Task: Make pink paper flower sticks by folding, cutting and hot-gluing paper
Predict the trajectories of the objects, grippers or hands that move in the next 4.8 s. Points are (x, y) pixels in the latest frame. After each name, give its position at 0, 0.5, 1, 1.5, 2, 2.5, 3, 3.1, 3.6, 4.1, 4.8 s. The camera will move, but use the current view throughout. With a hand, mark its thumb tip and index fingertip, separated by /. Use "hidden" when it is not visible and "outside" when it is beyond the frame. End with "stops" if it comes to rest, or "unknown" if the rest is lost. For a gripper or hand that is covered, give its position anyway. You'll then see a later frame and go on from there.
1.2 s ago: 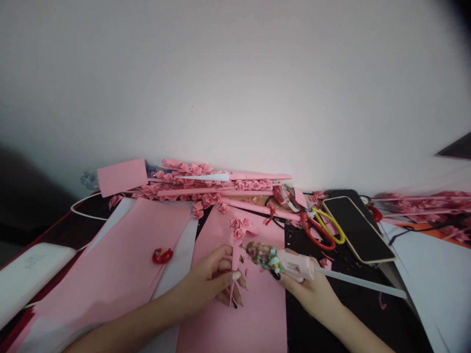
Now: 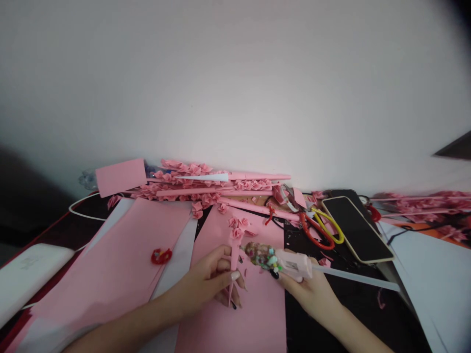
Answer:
pink paper flower stick: (235, 247) (236, 247) (224, 233) (200, 218) (205, 221) (206, 222) (234, 248) (234, 249) (236, 252) stops
decorated hot glue gun: (282, 262) (282, 263) (276, 239) stops
small pink paper flower: (222, 208) (222, 208) (222, 208) (222, 208) (223, 206) (223, 207) (245, 254) (242, 255) stops
left hand: (243, 272)/(240, 267) (243, 273)/(239, 273) (235, 254)/(231, 261) (215, 233)/(215, 242) (219, 234)/(218, 241) (221, 237)/(220, 242) (241, 274)/(239, 272) (243, 277)/(241, 275) (245, 283)/(245, 279) (246, 280)/(242, 284) (248, 282)/(242, 289)
right hand: (275, 269)/(275, 278) (276, 270)/(285, 280) (291, 253)/(287, 228) (264, 238)/(255, 232) (229, 206)/(228, 208) (231, 206)/(228, 210) (256, 257)/(252, 265) (255, 260)/(251, 267) (255, 261)/(249, 267) (256, 261)/(246, 255) (257, 262)/(245, 256)

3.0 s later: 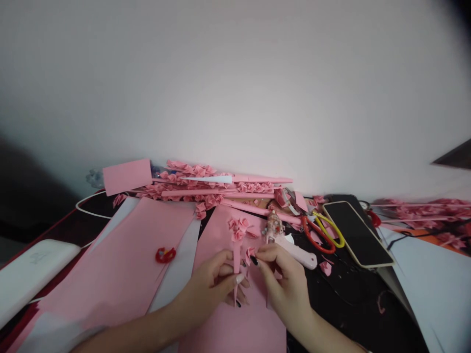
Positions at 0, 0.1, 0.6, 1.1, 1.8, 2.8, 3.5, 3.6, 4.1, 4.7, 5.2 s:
left hand: (244, 274)/(241, 272) (246, 277)/(243, 275) (248, 283)/(248, 280) (249, 280)/(245, 284) (251, 282)/(245, 289) (246, 277)/(242, 281) (247, 281)/(242, 288) stops
right hand: (259, 258)/(255, 265) (258, 260)/(254, 267) (258, 262)/(252, 267) (259, 261)/(249, 256) (260, 263)/(248, 256) (262, 262)/(256, 256) (262, 263)/(249, 259) stops

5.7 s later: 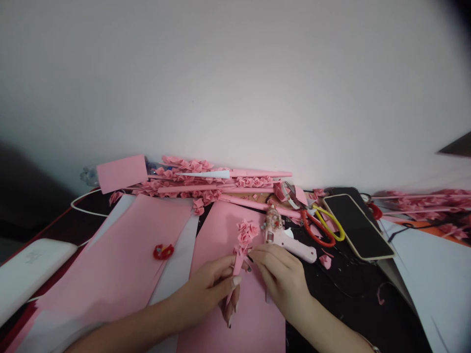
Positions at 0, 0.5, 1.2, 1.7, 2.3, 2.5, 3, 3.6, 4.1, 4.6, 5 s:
pink paper flower stick: (241, 249) (241, 250) (241, 250) (241, 250) (226, 231) (223, 228) (222, 225) (220, 228) (225, 239) (228, 242) (228, 243)
decorated hot glue gun: (279, 234) (279, 234) (279, 234) (279, 234) (276, 235) (276, 235) (277, 235) (293, 228) (282, 255) (276, 264) (274, 265)
left hand: (246, 277)/(242, 283) (245, 277)/(243, 283) (245, 276)/(245, 281) (245, 277)/(250, 275) (234, 250)/(233, 253) (231, 247)/(234, 248) (230, 246)/(234, 236) (235, 252)/(238, 241) (239, 266)/(242, 262) (241, 269)/(242, 274) (243, 273)/(244, 279)
right hand: (259, 259)/(247, 257) (258, 260)/(247, 257) (257, 260)/(248, 257) (257, 258)/(247, 258) (289, 244)/(283, 225) (289, 246)/(285, 223) (289, 248)/(285, 226) (290, 242)/(289, 227) (275, 263)/(275, 262) (269, 275)/(270, 272) (266, 276)/(277, 279)

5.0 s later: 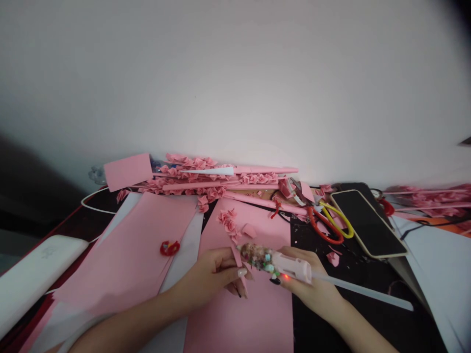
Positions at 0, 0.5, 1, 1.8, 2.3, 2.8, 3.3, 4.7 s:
decorated hot glue gun: (280, 263) (279, 263) (279, 263) (279, 263) (278, 263) (279, 264) (284, 262) (290, 227)
right hand: (272, 273)/(283, 277) (271, 272)/(285, 278) (272, 271)/(287, 277) (272, 271)/(290, 279) (271, 271)/(290, 279) (271, 271)/(291, 278) (281, 269)/(299, 279) (256, 284)/(252, 291)

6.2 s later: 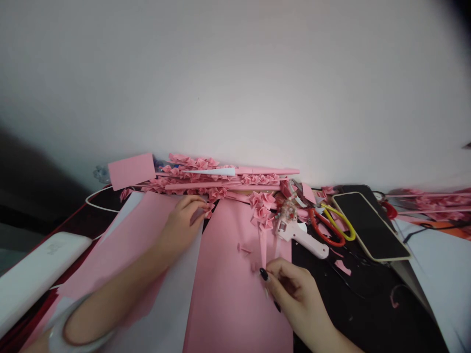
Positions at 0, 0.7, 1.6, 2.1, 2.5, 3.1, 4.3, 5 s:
pink paper flower stick: (263, 227) (264, 227) (257, 226) (248, 236) (245, 239) stops
small pink paper flower: (208, 210) (207, 213) (238, 247) (245, 253) stops
left hand: (206, 210)/(210, 210) (204, 214)/(210, 212) (225, 248)/(235, 247) (233, 255)/(242, 253) (234, 251)/(242, 253) (234, 251)/(243, 253) (232, 249)/(242, 250) (231, 249)/(237, 257)
right hand: (263, 272)/(268, 291) (265, 271)/(270, 291) (259, 272)/(266, 292) (256, 286)/(266, 300) (256, 289)/(265, 303) (256, 292)/(265, 306) stops

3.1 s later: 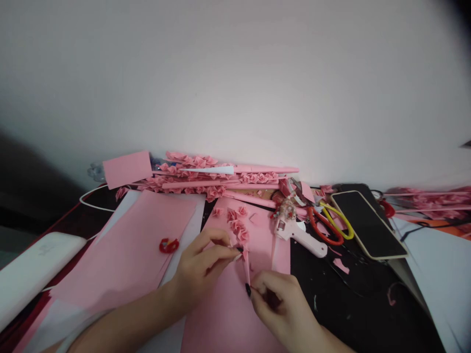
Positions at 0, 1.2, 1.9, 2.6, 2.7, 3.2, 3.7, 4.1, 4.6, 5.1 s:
pink paper flower stick: (243, 238) (241, 239) (241, 240) (244, 238) (244, 239) (245, 238) (266, 260) stops
left hand: (233, 251)/(242, 253) (231, 249)/(241, 250) (230, 249)/(236, 257) (252, 270)/(250, 276) (253, 270)/(252, 280) (249, 263)/(249, 274) (257, 292)/(251, 312) stops
right hand: (255, 292)/(264, 306) (255, 293)/(264, 308) (253, 295)/(263, 308) (251, 285)/(258, 304) (251, 287)/(254, 304) (269, 264)/(266, 254) (253, 285)/(258, 271) (257, 281)/(262, 275) stops

